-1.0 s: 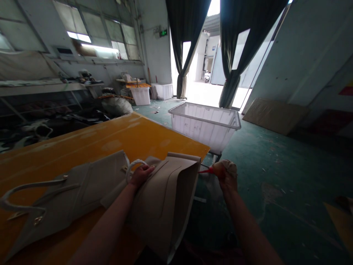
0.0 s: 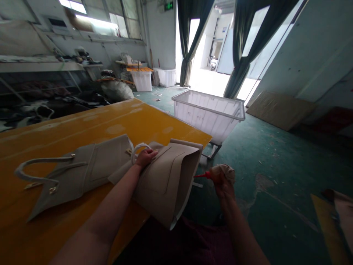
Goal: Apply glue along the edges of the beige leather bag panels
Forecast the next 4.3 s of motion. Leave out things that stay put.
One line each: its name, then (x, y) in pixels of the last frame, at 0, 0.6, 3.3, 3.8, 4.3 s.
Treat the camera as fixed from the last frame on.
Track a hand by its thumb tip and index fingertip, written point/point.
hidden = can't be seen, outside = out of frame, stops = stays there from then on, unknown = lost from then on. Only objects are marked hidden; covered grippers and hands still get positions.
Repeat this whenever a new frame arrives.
glue bottle with red nozzle: (219, 174) (215, 188) hidden hidden (211, 220)
right hand: (220, 171)/(223, 167) (216, 186)/(220, 182) unknown

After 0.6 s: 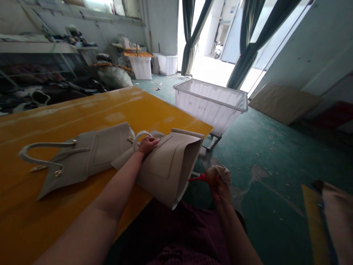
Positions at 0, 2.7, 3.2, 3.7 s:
glue bottle with red nozzle: (214, 176) hidden hidden (210, 203)

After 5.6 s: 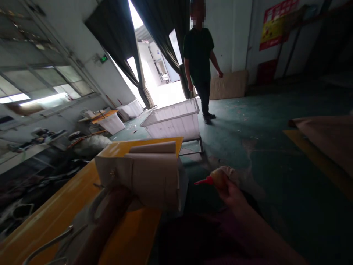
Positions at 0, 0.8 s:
beige leather bag panel, folded: (148, 178) (138, 190)
glue bottle with red nozzle: (221, 177) (194, 169)
left hand: (133, 195)/(130, 201) (127, 216)/(129, 225)
right hand: (220, 172)/(220, 174) (195, 166)/(201, 165)

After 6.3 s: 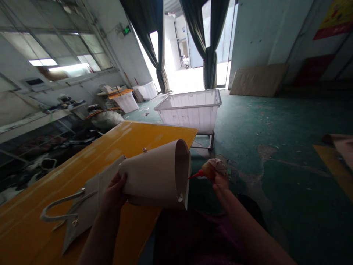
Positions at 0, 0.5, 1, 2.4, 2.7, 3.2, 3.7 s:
beige leather bag panel, folded: (156, 174) (156, 178) (156, 184) (155, 193) (156, 193) (156, 194) (160, 191)
glue bottle with red nozzle: (212, 169) (212, 181) (213, 191) (216, 207) (217, 204) (218, 212) (227, 209)
left hand: (129, 175)/(129, 167) (128, 181)/(127, 174) (127, 191)/(127, 182) (128, 207)/(125, 199) (127, 209)/(125, 200) (128, 208)/(124, 203) (135, 194)/(138, 184)
right hand: (211, 166)/(216, 166) (212, 177)/(217, 176) (213, 188)/(218, 185) (217, 203)/(221, 201) (216, 198)/(223, 198) (216, 206)/(220, 205) (226, 205)/(223, 203)

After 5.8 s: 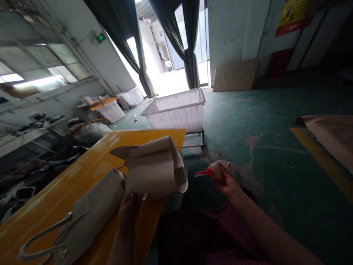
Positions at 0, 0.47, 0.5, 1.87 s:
glue bottle with red nozzle: (214, 167) (204, 154) (204, 154) (207, 164)
left hand: (136, 190)/(133, 187) (136, 195)/(135, 192) (136, 195)/(135, 192) (140, 197)/(139, 194)

